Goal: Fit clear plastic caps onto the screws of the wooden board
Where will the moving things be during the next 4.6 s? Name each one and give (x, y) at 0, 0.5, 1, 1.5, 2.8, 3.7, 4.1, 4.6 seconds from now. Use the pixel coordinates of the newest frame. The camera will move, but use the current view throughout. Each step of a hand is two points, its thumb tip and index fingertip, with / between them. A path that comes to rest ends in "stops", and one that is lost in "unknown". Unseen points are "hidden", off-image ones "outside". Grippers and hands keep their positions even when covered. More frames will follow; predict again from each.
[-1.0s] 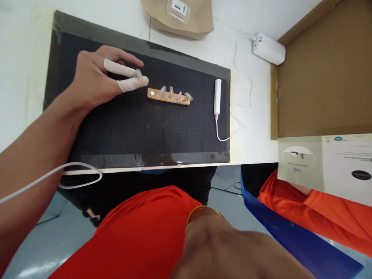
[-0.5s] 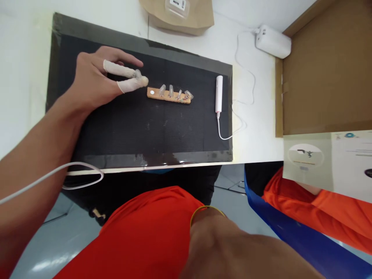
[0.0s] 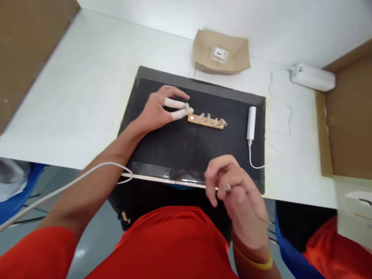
clear plastic cap: (187, 106) (196, 124) (199, 138) (200, 142) stops
small thin white stick: (228, 188) (209, 142) (198, 157) (198, 159) (200, 157) (202, 160) (214, 147) (213, 146)
left hand: (190, 112)/(189, 109) (197, 129)/(197, 128) (198, 143)/(200, 142) (199, 147)/(201, 146) (198, 148)/(198, 147) stops
right hand: (220, 176)/(211, 186) (210, 143)/(211, 141) (206, 149)/(206, 147) (206, 152)/(206, 150) stops

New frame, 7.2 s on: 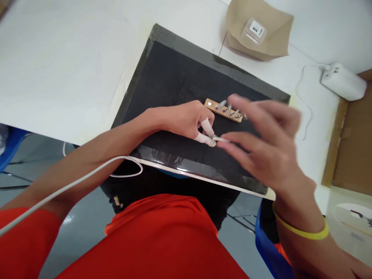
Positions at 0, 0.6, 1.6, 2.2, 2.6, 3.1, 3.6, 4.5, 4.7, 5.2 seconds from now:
small thin white stick: (220, 139) (240, 131) (226, 151) (231, 143) (220, 156) (220, 149) (217, 149) (233, 137) (223, 144) (228, 145)
right hand: (223, 141)/(224, 140) (230, 142)/(233, 141) (227, 150)/(230, 149) (229, 147)/(231, 146) (224, 150)/(227, 149) (226, 145)/(228, 142) (224, 145)/(226, 144) (224, 144)/(227, 143) (222, 145)/(225, 143) (229, 146)/(231, 145)

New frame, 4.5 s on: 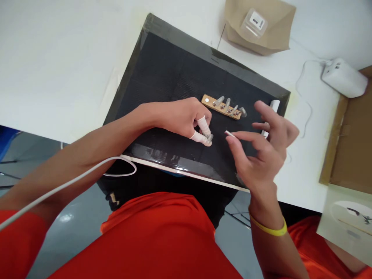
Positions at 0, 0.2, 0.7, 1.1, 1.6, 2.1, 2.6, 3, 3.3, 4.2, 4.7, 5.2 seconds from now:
clear plastic cap: (210, 138) (210, 138) (210, 137) (212, 136) (212, 136) (210, 136) (210, 136) (207, 94) stops
small thin white stick: (230, 134) (220, 142) (225, 142) (217, 152) (216, 151) (228, 143) (222, 138) (239, 138) (235, 140) (230, 142) (224, 146) (222, 148)
left hand: (206, 142)/(207, 141) (206, 141)/(206, 140) (208, 142)/(208, 140) (210, 142)/(210, 139) (209, 141)/(210, 139) (209, 141)/(208, 139) (208, 141)/(208, 139) (206, 99)/(206, 99) (207, 99)/(207, 99) (204, 105)/(207, 99) (206, 114)/(218, 89) (205, 110)/(209, 98)
right hand: (221, 142)/(224, 140) (219, 143)/(222, 141) (226, 144)/(228, 143) (223, 148)/(224, 147) (222, 147)/(224, 146) (233, 141)/(234, 140) (228, 135)/(231, 134) (237, 140)/(240, 138) (235, 141)/(236, 141) (230, 144)/(231, 144) (224, 147)/(225, 148) (222, 148)/(223, 151)

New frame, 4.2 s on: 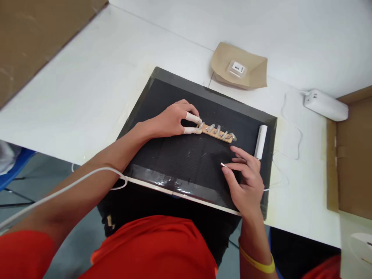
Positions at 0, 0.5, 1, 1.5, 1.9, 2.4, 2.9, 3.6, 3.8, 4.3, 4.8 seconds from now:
clear plastic cap: (201, 125) (202, 125) (202, 125) (201, 124) (199, 124) (196, 127) (193, 130) stops
small thin white stick: (224, 165) (218, 168) (217, 170) stops
left hand: (199, 131)/(202, 126) (201, 139)/(210, 119) (200, 136)/(203, 126) (197, 131)/(200, 125) (197, 130)/(200, 124) (196, 138)/(201, 122) (196, 137)/(192, 123) (198, 134)/(191, 125) (200, 134)/(190, 127) (198, 132)/(191, 129) (197, 131)/(191, 131)
right hand: (224, 166)/(224, 167) (219, 169)/(219, 170) (217, 171)/(218, 173) stops

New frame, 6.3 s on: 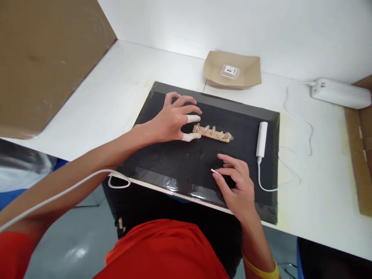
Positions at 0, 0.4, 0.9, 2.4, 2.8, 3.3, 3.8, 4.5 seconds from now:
left hand: (198, 132)/(198, 125) (197, 136)/(198, 127) (194, 133)/(193, 127) (195, 130)/(193, 127) (191, 128)/(194, 129) (199, 131)/(200, 128) stops

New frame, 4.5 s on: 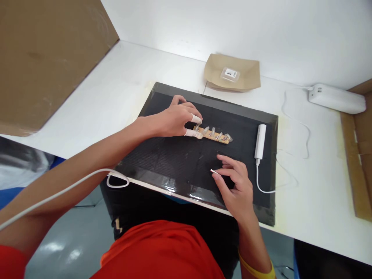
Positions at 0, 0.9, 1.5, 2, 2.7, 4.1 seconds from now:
left hand: (200, 132)/(199, 128) (201, 142)/(206, 123) (206, 135)/(206, 129) (209, 139)/(209, 129) (199, 139)/(205, 126) (198, 133)/(201, 131)

